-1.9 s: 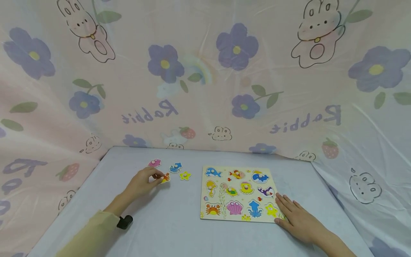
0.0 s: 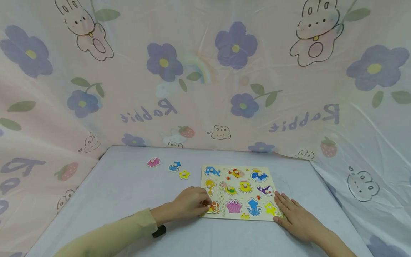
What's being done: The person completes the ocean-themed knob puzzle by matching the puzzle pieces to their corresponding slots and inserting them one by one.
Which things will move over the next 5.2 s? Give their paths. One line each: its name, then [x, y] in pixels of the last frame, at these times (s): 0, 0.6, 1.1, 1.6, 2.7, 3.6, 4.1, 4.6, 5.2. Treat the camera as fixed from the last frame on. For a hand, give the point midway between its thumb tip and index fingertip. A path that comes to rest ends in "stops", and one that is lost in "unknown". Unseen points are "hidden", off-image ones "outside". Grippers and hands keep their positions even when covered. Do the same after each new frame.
left hand: [212, 209] [214, 209] [215, 210] [215, 209] [184, 171] [153, 161] stops

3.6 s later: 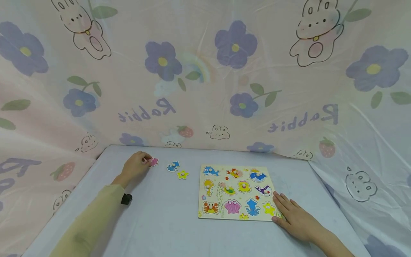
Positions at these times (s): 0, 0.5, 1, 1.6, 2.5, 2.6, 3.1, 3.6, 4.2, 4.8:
pink shell puzzle piece: [152, 162] [152, 162] [153, 163] [153, 162] [166, 165] [169, 166] [185, 174] [205, 188] [222, 200] [232, 207]
left hand: [152, 161] [152, 163] [152, 162] [152, 162] [165, 166] [168, 168] [183, 176] [205, 189] [224, 201] [233, 208]

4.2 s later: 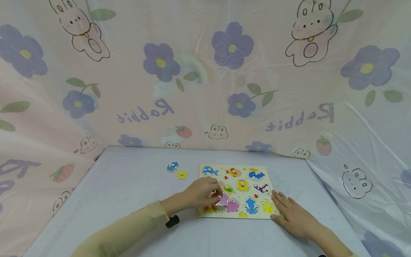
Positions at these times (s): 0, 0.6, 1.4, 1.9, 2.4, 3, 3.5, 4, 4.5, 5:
pink shell puzzle piece: [221, 198] [231, 206] stops
left hand: [222, 200] [232, 206] [234, 207] [234, 207] [228, 193] [201, 174] [180, 166] [174, 165] stops

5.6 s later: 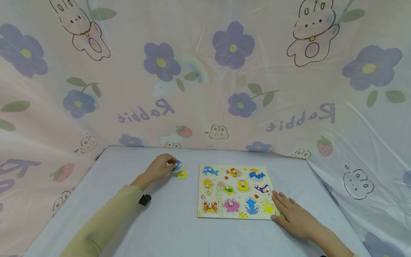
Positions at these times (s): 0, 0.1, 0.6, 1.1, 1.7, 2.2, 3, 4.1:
blue squid puzzle piece: [177, 166] [178, 166] [189, 172] [204, 181] [225, 193] [242, 200] [252, 207] [253, 208]
left hand: [178, 166] [179, 167] [190, 172] [205, 182] [226, 194] [244, 200] [253, 206] [256, 208]

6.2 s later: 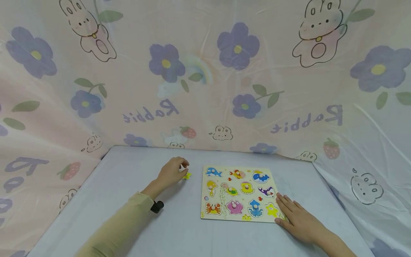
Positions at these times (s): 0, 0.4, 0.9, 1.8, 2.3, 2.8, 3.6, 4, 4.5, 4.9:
yellow starfish puzzle piece: [187, 176] [187, 175] [188, 175] [191, 174] [201, 178] [219, 183] [257, 200] [268, 206] [274, 210] [274, 211]
left hand: [190, 170] [186, 176] [188, 176] [192, 175] [203, 179] [221, 185] [258, 200] [270, 206] [276, 210] [277, 211]

